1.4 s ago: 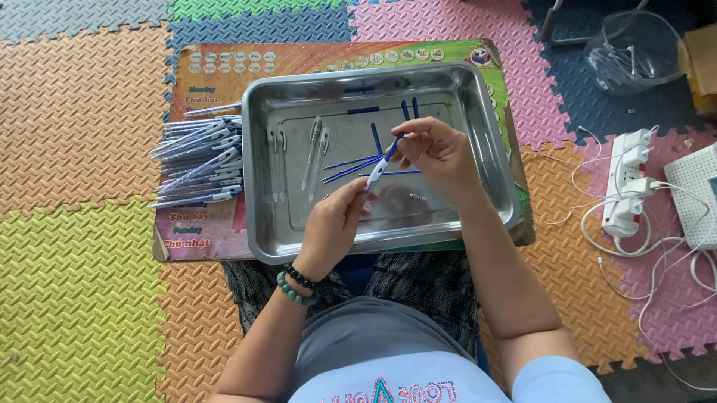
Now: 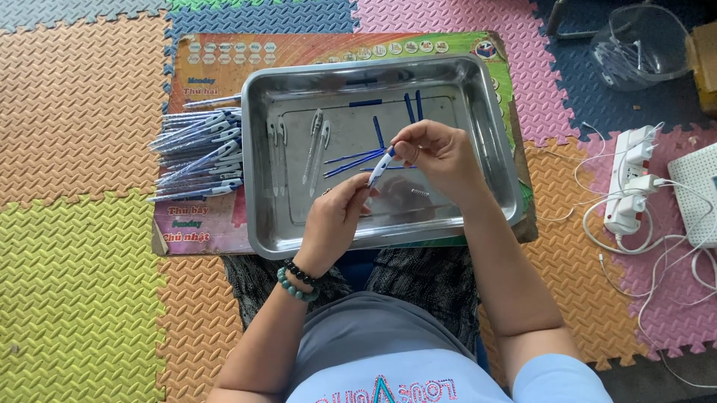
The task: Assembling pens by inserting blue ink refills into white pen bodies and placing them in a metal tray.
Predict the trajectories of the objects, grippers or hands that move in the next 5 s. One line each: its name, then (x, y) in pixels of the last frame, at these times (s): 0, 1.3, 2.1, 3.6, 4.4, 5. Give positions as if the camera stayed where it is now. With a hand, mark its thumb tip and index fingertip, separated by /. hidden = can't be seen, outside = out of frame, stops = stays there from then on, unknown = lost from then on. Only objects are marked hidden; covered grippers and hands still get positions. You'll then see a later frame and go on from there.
white pen with clear barrel: (313, 144) (313, 144) (313, 144) (314, 140) (366, 169) (377, 173)
left hand: (363, 193)/(372, 175) (363, 194)/(373, 178) (363, 195)/(375, 179) (302, 160)/(304, 152) (366, 207)/(363, 167) (370, 208)/(371, 176)
right hand: (395, 145)/(395, 144) (389, 151)/(393, 154) (390, 154)/(399, 161) (425, 190)/(420, 185) (402, 147)/(402, 130) (392, 141)/(394, 131)

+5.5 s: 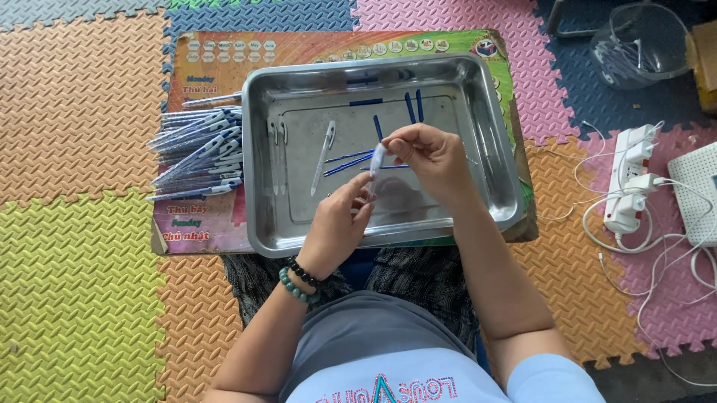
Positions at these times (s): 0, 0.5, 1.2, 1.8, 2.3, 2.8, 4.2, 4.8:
white pen with clear barrel: (373, 171) (363, 168) (380, 180) (382, 182) (387, 184) (375, 176) stops
blue pen end piece: (378, 128) (378, 128) (378, 128) (378, 128) (378, 128) (378, 128) (395, 128) (394, 128)
blue ink refill: (392, 167) (400, 171) (438, 131) (438, 136) (413, 147) hidden hidden hidden
left hand: (369, 206)/(369, 172) (367, 199)/(364, 172) (371, 208)/(375, 182) (372, 207)/(377, 182) (375, 207)/(380, 182) (371, 204)/(371, 174) stops
right hand: (388, 142)/(386, 143) (429, 175)/(431, 175) (478, 119)/(495, 105) (476, 113)/(490, 100) (429, 122)/(439, 99) (387, 148)/(386, 142) (396, 130)/(395, 98) (393, 129)/(396, 103)

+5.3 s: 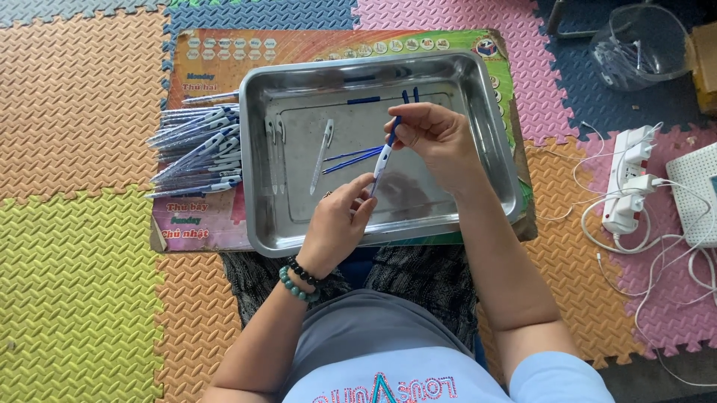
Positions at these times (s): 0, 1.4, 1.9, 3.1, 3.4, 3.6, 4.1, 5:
white pen with clear barrel: (379, 171) (377, 169) (377, 172) (189, 157) (202, 153) (199, 151) (199, 151) hidden
white pen with clear barrel: (322, 154) (322, 154) (322, 154) (322, 154) (322, 154) (322, 154) (322, 154) (383, 181)
left hand: (373, 203)/(372, 174) (368, 199)/(371, 179) (369, 200)/(372, 180) (171, 183)/(175, 169) (185, 180)/(191, 167) (191, 176)/(189, 159) (302, 163)/(298, 152) (373, 210)/(375, 195)
right hand: (395, 131)/(390, 112) (391, 138)/(389, 136) (391, 142)/(392, 139) (400, 120)/(398, 112) (434, 98)/(432, 95) (461, 95)/(466, 92) (464, 162)/(460, 151) (406, 133)/(411, 125)

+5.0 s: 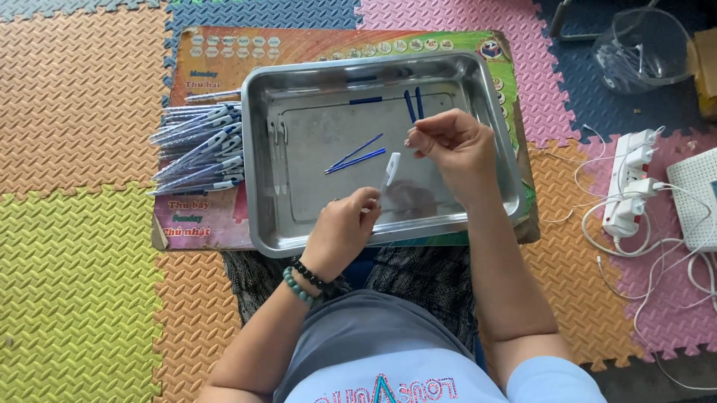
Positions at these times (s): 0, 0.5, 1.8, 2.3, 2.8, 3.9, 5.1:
white pen with clear barrel: (387, 182) (390, 184) (364, 174) (373, 173) (390, 183) stops
blue ink refill: (356, 160) (356, 160) (359, 167) (433, 125) (489, 128) (440, 129) (439, 135)
left hand: (375, 211)/(378, 197) (376, 213)/(381, 197) (367, 200)/(365, 184) (369, 201)/(368, 185) (375, 210)/(379, 200) stops
right hand: (411, 135)/(415, 127) (409, 142)/(412, 137) (387, 162)/(391, 170) (448, 130)/(445, 116) (539, 100)/(542, 106) (463, 104)/(475, 95) (459, 106)/(473, 101)

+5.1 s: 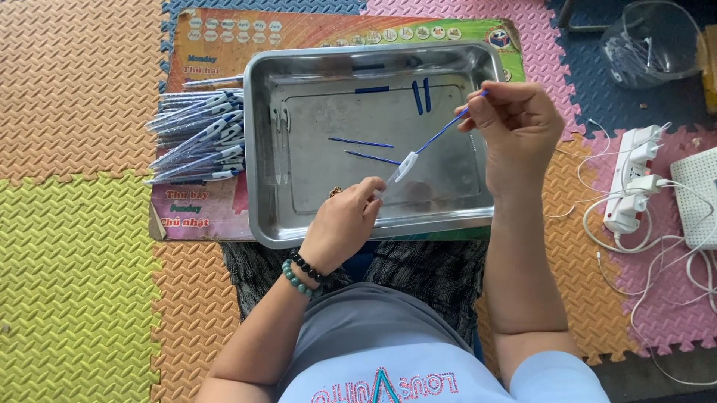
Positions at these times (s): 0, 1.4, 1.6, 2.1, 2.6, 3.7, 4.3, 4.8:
white pen with clear barrel: (394, 178) (391, 191) (395, 191) (397, 197) (398, 195) (315, 150) (327, 152) (340, 152)
blue pen end piece: (372, 90) hidden (368, 88) (376, 117) (387, 119) stops
blue ink refill: (361, 142) (361, 142) (361, 142) (361, 142) (373, 150) hidden (452, 124) (443, 140)
white pen with clear barrel: (277, 144) (325, 127) stops
white pen with clear barrel: (286, 144) (340, 135) stops
left hand: (377, 202)/(382, 189) (382, 207)/(383, 199) (384, 210)/(385, 198) (386, 211)/(389, 199) (384, 210)/(394, 190) (340, 174)/(326, 149) (350, 179)/(338, 154) (355, 183)/(349, 155)
right hand: (469, 95)/(484, 90) (365, 108)/(341, 109) (385, 80)/(369, 76) (384, 115)/(383, 113) (394, 161)/(397, 151) (507, 140)/(504, 119) (455, 150)/(450, 138) (444, 161)/(441, 148)

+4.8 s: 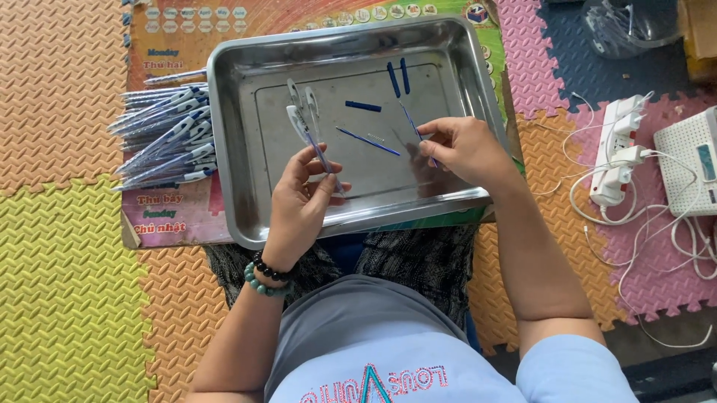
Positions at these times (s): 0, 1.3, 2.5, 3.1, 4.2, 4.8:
white pen with clear barrel: (314, 146) (344, 153) (358, 159) (366, 161) stops
blue pen end piece: (363, 106) (375, 120) (394, 100) (394, 111) (395, 112) (381, 116)
left hand: (332, 177)/(325, 148) (349, 190)/(345, 160) (353, 195)/(354, 163) (355, 196)/(358, 164) (356, 195)/(363, 167) (355, 192)/(362, 168)
right hand: (424, 147)/(421, 134) (388, 120)/(387, 114) (410, 88)/(401, 89) (395, 103)/(389, 83) (391, 109)/(397, 96) (380, 116)/(376, 95)

